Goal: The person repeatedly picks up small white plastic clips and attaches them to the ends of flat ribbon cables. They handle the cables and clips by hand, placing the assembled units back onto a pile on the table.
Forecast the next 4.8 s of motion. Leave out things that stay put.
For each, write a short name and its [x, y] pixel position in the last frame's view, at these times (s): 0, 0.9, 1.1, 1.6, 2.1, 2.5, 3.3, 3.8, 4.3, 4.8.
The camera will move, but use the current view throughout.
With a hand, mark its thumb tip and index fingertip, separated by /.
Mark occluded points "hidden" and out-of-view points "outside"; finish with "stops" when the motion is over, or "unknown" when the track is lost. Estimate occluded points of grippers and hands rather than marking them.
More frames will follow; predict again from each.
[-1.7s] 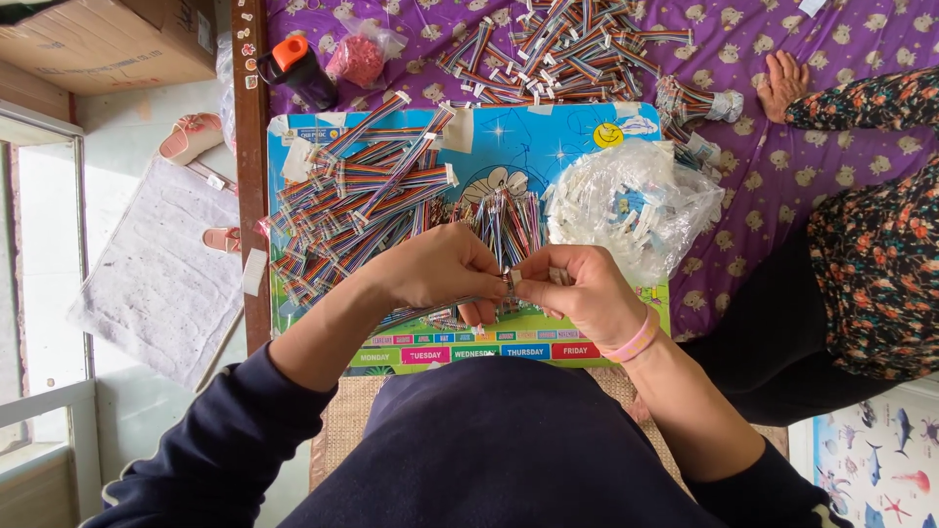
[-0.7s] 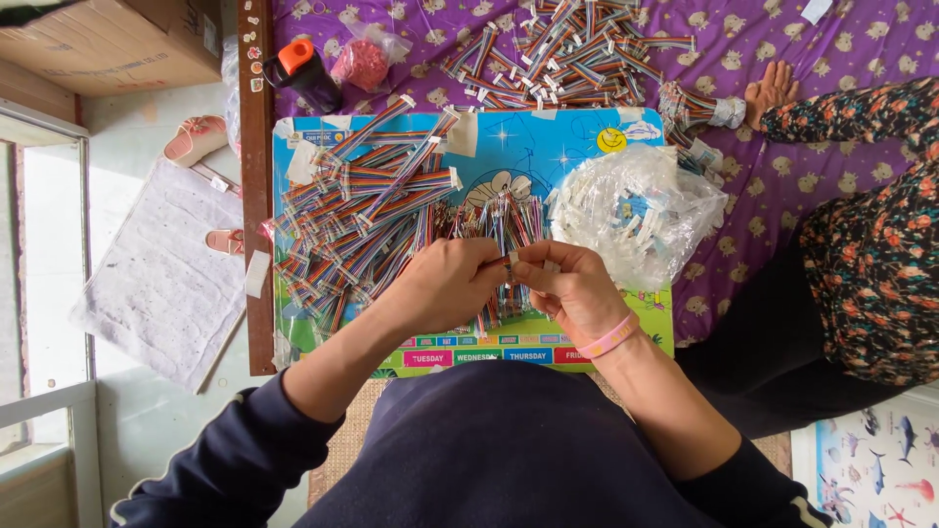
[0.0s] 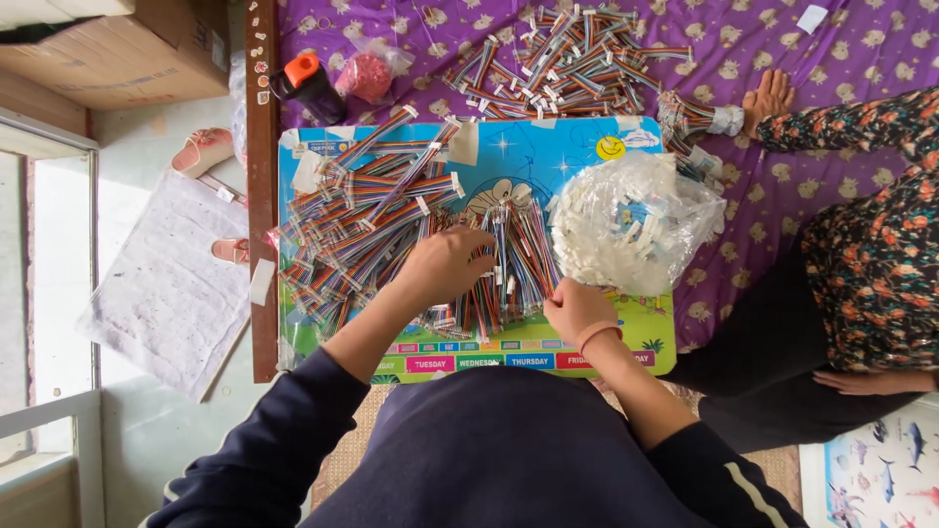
rainbow ribbon cable: [540, 261] [523, 199] [495, 196] [496, 205] [505, 278] [499, 295] [496, 286] [490, 293] [470, 301] [454, 301]
left hand: [492, 255]/[494, 240] [535, 256]/[541, 272] [536, 258]/[544, 265] [509, 203]/[522, 209] [538, 225]/[538, 241] [545, 248]/[548, 264] [546, 242]/[545, 260] [535, 251]/[537, 267] [517, 272]/[523, 287] [515, 282]/[516, 294]
right hand: [545, 299]/[557, 309] [519, 278]/[511, 281] [517, 281]/[515, 291] [520, 280]/[525, 294] [547, 213]/[550, 252] [537, 208]/[536, 236] [554, 215]/[527, 221] [540, 226]/[532, 230] [540, 261]/[522, 239] [537, 266]/[519, 257]

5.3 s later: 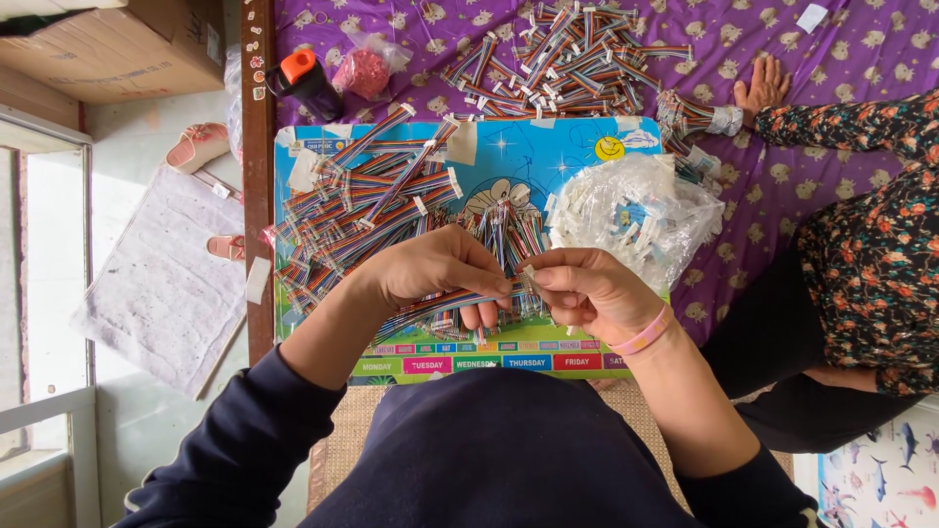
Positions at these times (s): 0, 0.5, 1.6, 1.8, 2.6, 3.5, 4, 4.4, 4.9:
rainbow ribbon cable: [443, 304] [447, 307] [449, 318] [448, 319] [445, 295] [396, 262] stops
rainbow ribbon cable: hidden hidden hidden hidden hidden [543, 269] [540, 265] [533, 199] [506, 214]
small white plastic clip: [528, 273] [525, 275] [517, 285] [516, 285] [513, 267] [463, 237] [436, 221] stops
left hand: [512, 294]/[513, 305] [511, 295]/[513, 303] [511, 302]/[506, 315] [509, 305]/[505, 323] [505, 284]/[501, 316] [463, 236]/[459, 214] [530, 291]/[522, 311] [532, 271]/[535, 290] [531, 248]/[527, 273]
right hand: [543, 279]/[524, 264] [540, 282]/[521, 267] [522, 293]/[514, 286] [519, 295]/[514, 290] [516, 278]/[513, 268] [551, 314]/[572, 323] [550, 287]/[556, 318] [528, 290]/[527, 308] [530, 306]/[538, 324]

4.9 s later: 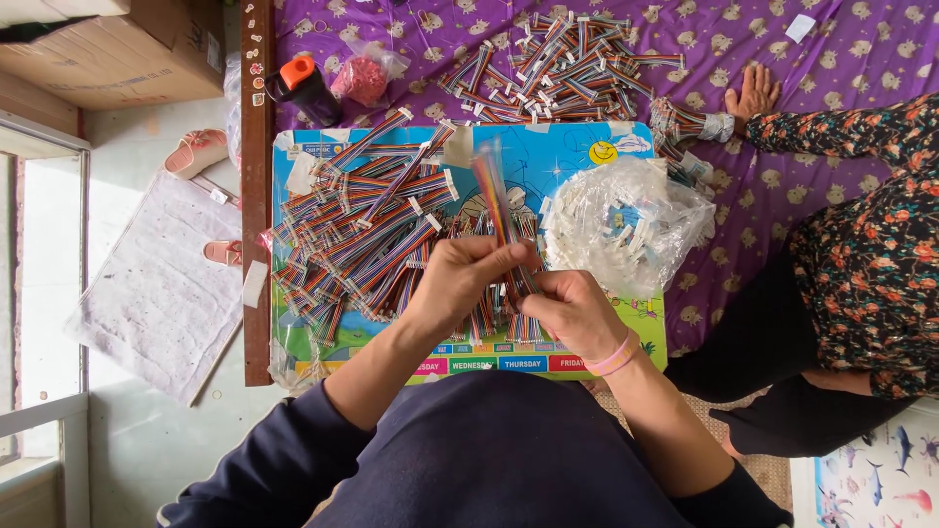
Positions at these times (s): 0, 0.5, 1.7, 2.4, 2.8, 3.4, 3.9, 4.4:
rainbow ribbon cable: [502, 214] [489, 254] [497, 302] [476, 288] [487, 288] [462, 303] [460, 311] [445, 308]
small white plastic clip: hidden hidden hidden [549, 238] [527, 232] [523, 258] [527, 277] [523, 277]
left hand: [526, 247]/[522, 272] [494, 200]/[500, 209] [539, 261]/[534, 276] [520, 244]/[525, 259] [527, 240]/[535, 251] [518, 269]/[519, 282] [519, 290]/[519, 301] [507, 292]/[507, 300]
right hand: [525, 305]/[533, 323] [512, 308]/[498, 314] [539, 217]/[522, 254] [554, 247]/[535, 217] [541, 238]/[534, 212] [530, 263]/[519, 239] [530, 285]/[517, 276] [538, 276]/[521, 270]

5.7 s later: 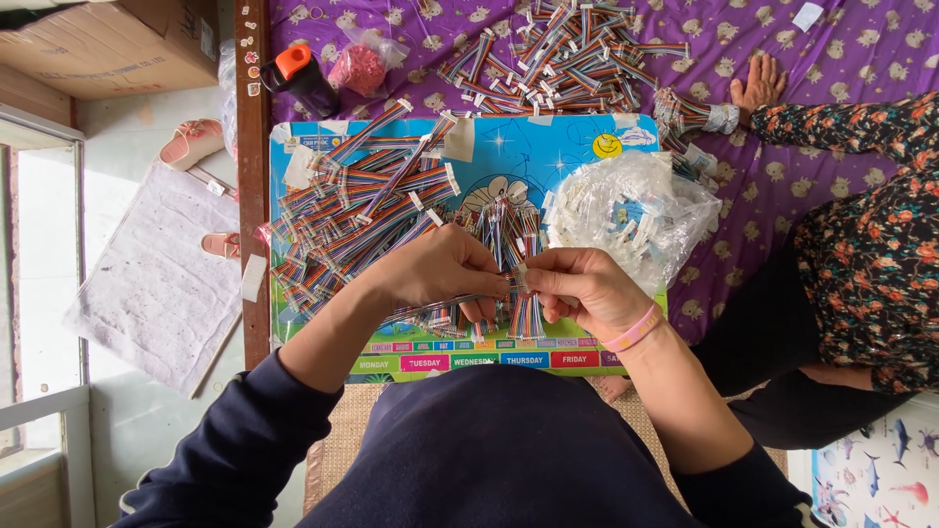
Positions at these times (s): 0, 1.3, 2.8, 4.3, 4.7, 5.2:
rainbow ribbon cable: [445, 304] [449, 313] [455, 284] stops
left hand: [510, 291]/[504, 304] [508, 300]/[502, 323] [503, 267]/[499, 291] [499, 262]/[493, 276] [496, 265]/[491, 280] [501, 272]/[495, 291]
right hand: [530, 277]/[521, 270] [521, 292]/[522, 290] [524, 272]/[520, 267] [521, 267]/[516, 263] [524, 269]/[518, 266] [520, 275]/[514, 272]

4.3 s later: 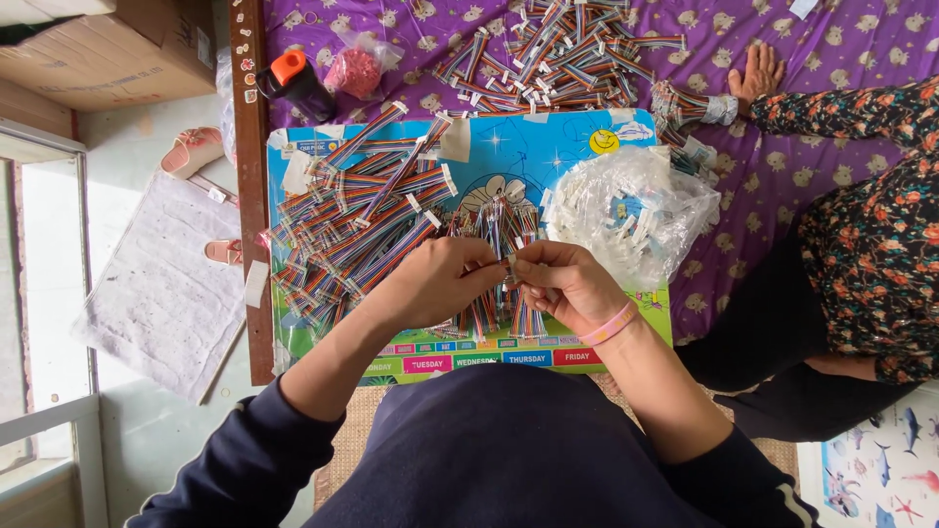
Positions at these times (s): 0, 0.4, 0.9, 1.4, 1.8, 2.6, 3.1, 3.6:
rainbow ribbon cable: [445, 287] [449, 284] [449, 291] [391, 239] [394, 255] stops
rainbow ribbon cable: hidden hidden hidden [529, 285] [512, 221] [478, 227] [495, 301] [493, 304]
small white plastic clip: [512, 267] [516, 265] [514, 273] [421, 195] [434, 218] stops
left hand: [498, 265]/[493, 278] [495, 268]/[490, 283] [501, 275]/[496, 293] [435, 212]/[426, 184] [525, 276]/[520, 301] [468, 161]/[483, 165] [538, 263]/[521, 291] [530, 265]/[536, 283]
right hand: [520, 269]/[516, 264] [524, 270]/[517, 268] [520, 276]/[514, 274] [513, 338]/[558, 348] [530, 284]/[526, 300] [502, 293]/[491, 307] [536, 215]/[534, 260] [532, 216]/[514, 241]

